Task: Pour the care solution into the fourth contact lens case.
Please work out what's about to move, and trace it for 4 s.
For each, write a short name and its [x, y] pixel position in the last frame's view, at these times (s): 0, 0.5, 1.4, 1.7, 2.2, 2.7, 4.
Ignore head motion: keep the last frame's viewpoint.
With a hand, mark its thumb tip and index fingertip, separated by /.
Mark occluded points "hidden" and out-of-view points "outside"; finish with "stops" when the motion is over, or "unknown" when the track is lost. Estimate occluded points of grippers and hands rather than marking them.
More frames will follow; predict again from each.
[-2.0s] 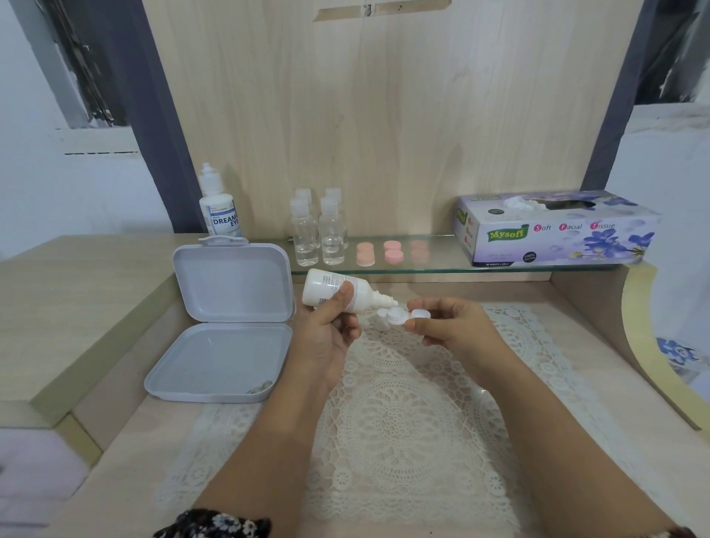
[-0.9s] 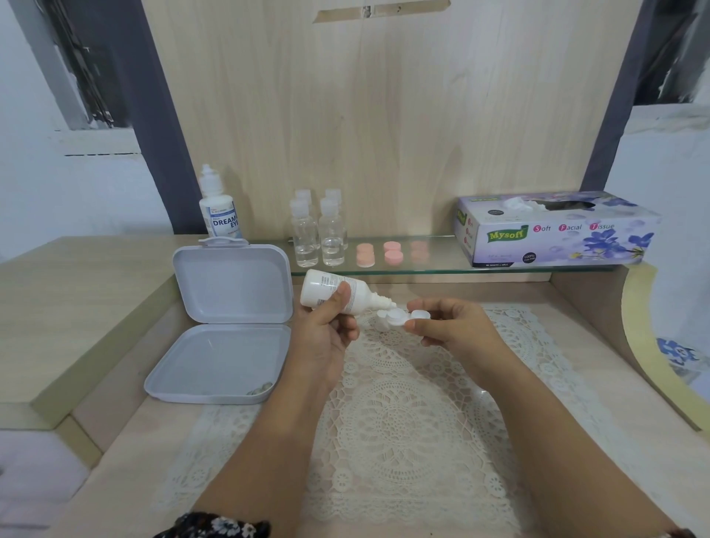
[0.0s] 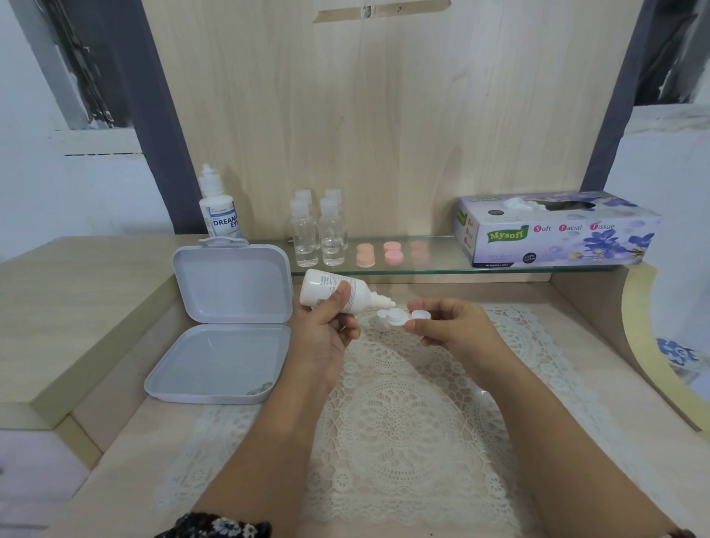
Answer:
white care solution bottle: [339, 292] [340, 292] [340, 292] [340, 293] [352, 293] stops
white contact lens case base: [408, 316] [409, 316] [409, 317] [408, 318] [397, 323] stops
left hand: [349, 284]/[339, 283] [348, 286]/[339, 282] [349, 286]/[339, 283] [350, 282]/[345, 284] [361, 286]/[358, 285] [364, 289]/[358, 286] [368, 291]/[358, 287]
right hand: [406, 327]/[408, 310] [406, 326]/[407, 311] [406, 327]/[407, 311] [406, 328]/[407, 312] [395, 335]/[396, 315] stops

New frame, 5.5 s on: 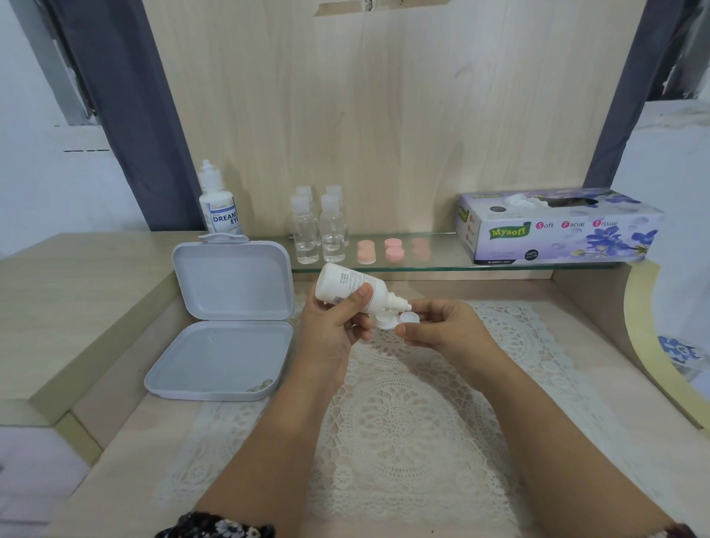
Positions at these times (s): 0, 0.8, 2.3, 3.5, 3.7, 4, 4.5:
white care solution bottle: [356, 291] [355, 291] [354, 290] [335, 293] stops
white contact lens case base: [398, 321] [397, 321] [398, 320] [411, 327] [411, 338] [415, 346] [417, 347]
left hand: [371, 288]/[360, 283] [371, 288]/[360, 284] [367, 287]/[357, 282] [338, 276]/[344, 286] [337, 277]/[342, 286] [337, 277]/[342, 286] [331, 277]/[340, 287]
right hand: [396, 333]/[396, 312] [395, 332]/[396, 312] [396, 334]/[397, 312] [409, 340]/[412, 324] [410, 350]/[413, 334] [410, 366]/[416, 344] [416, 313]/[408, 305]

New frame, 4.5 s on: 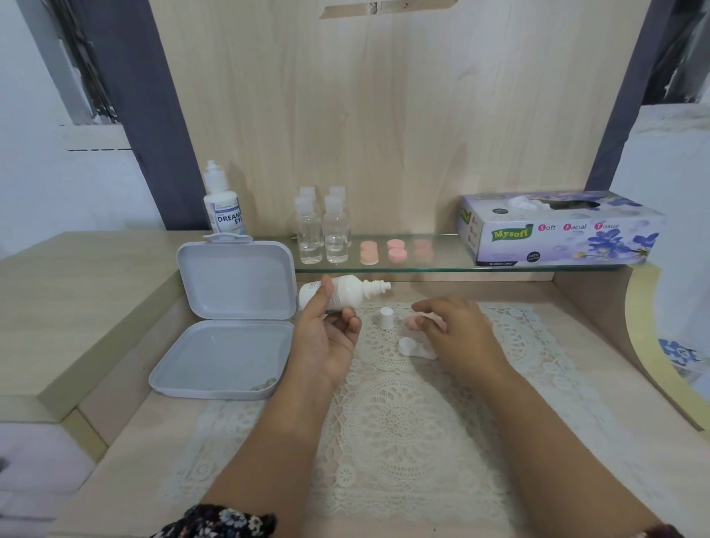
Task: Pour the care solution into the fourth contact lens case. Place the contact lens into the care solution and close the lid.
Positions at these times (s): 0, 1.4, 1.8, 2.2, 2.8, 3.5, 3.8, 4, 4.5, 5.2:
white care solution bottle: [337, 293] [352, 299] [358, 299] [359, 298] [363, 296] [352, 304] [345, 307] stops
white bottle cap: [386, 317] [412, 299] [407, 299] [407, 300] [411, 298] [349, 265] [340, 272] stops
left hand: [335, 277]/[343, 288] [351, 281]/[360, 289] [359, 282]/[369, 290] [360, 282]/[373, 290] [370, 286]/[372, 288] [375, 306]/[348, 288] [368, 309]/[340, 293] [372, 313]/[340, 291] [384, 317]/[402, 314] [402, 315]/[408, 311]
right hand: [418, 314]/[410, 306] [423, 309]/[413, 287] [419, 291]/[410, 317] [424, 290]/[415, 317] [422, 289]/[415, 312] [428, 343]/[437, 328] [424, 363]/[431, 337] [425, 358]/[429, 345] [438, 357]/[438, 349] [438, 356]/[438, 350]

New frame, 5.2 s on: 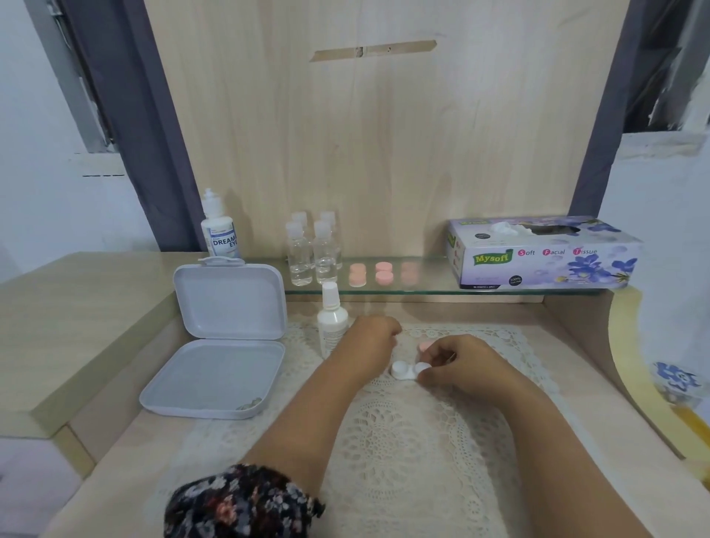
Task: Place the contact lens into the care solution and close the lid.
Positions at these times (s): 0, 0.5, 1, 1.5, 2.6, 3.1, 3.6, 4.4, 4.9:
left hand: [389, 336]/[395, 333] [405, 356]/[399, 362] [403, 360]/[413, 342] [414, 368]/[412, 325] [413, 361]/[406, 349] [415, 360]/[408, 350] [416, 361]/[408, 351] [411, 363]/[406, 353] [410, 362]/[405, 351]
right hand: [421, 378]/[422, 372] [417, 379]/[420, 371] [416, 379]/[421, 368] [418, 379]/[421, 369] [416, 379]/[420, 368] [415, 378]/[419, 369] [416, 377]/[420, 368] [428, 356]/[427, 345] [431, 350]/[429, 339]

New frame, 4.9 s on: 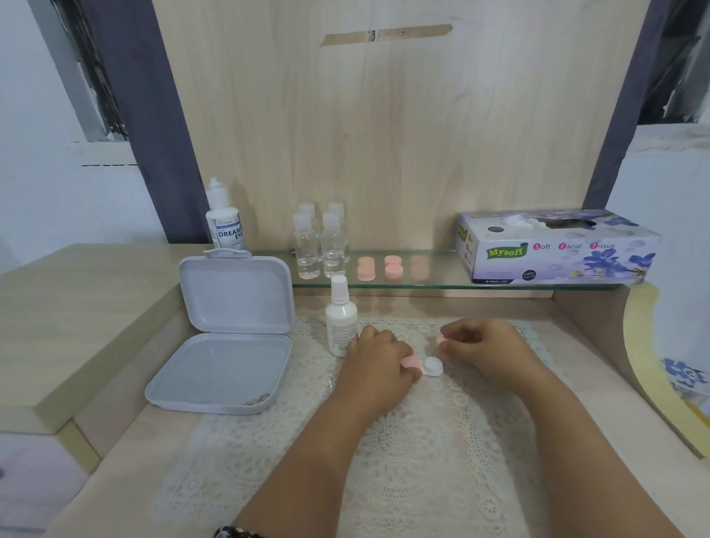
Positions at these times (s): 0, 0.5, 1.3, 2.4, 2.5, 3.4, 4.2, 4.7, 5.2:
pink lens case lid: [443, 341] [432, 362] stops
right hand: [441, 345]/[440, 334] [431, 370]/[422, 360] [432, 370]/[416, 344] [423, 364]/[418, 333] [423, 364]/[417, 332] [422, 365]/[421, 341] [420, 369]/[427, 358] [419, 370]/[418, 349] [421, 370]/[420, 350]

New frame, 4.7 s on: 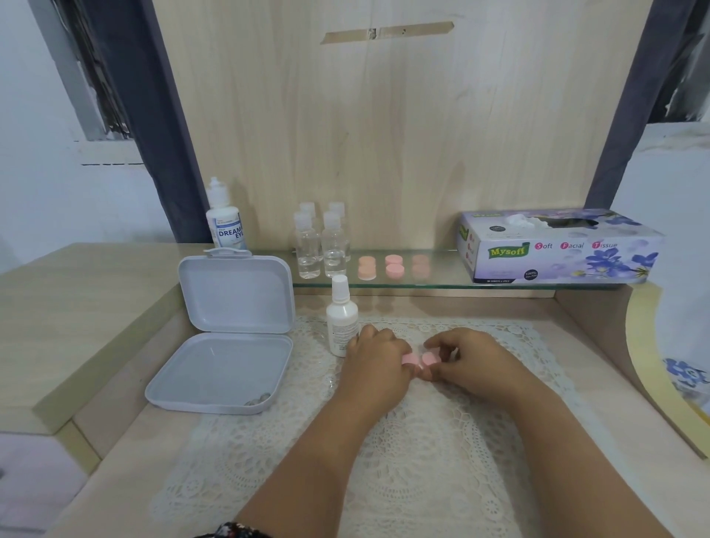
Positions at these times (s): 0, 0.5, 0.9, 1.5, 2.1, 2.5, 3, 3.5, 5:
white care solution bottle: [343, 324] [343, 324] [343, 324] [343, 324] [343, 324] [343, 324] [343, 324] [343, 324] [386, 335]
white bottle cap: [341, 288] [341, 288] [341, 288] [341, 288] [341, 288] [341, 288] [341, 288] [341, 288] [419, 322]
white contact lens case base: [422, 363] [422, 363] [421, 363] [420, 362] [427, 344] [451, 278] [446, 268] stops
pink lens case lid: [412, 359] [411, 359] [411, 359] [412, 359] [415, 336] [446, 266] [443, 260] stops
pink lens case lid: [430, 358] [432, 359] [431, 358] [430, 358] [437, 344] [456, 281] [448, 271] stops
left hand: [420, 354]/[412, 347] [418, 354]/[411, 348] [416, 353]/[413, 344] [419, 353]/[412, 347] [401, 332]/[402, 323] [373, 320]/[379, 330] [383, 328]/[391, 333] [401, 316]/[413, 258] [399, 355]/[393, 314]
right hand: [420, 370]/[419, 348] [422, 370]/[421, 350] [415, 367]/[424, 357] [423, 369]/[418, 356] [434, 354]/[437, 348] [451, 283]/[462, 287] [443, 269]/[458, 270] [463, 293]/[449, 262] [432, 322]/[425, 298]

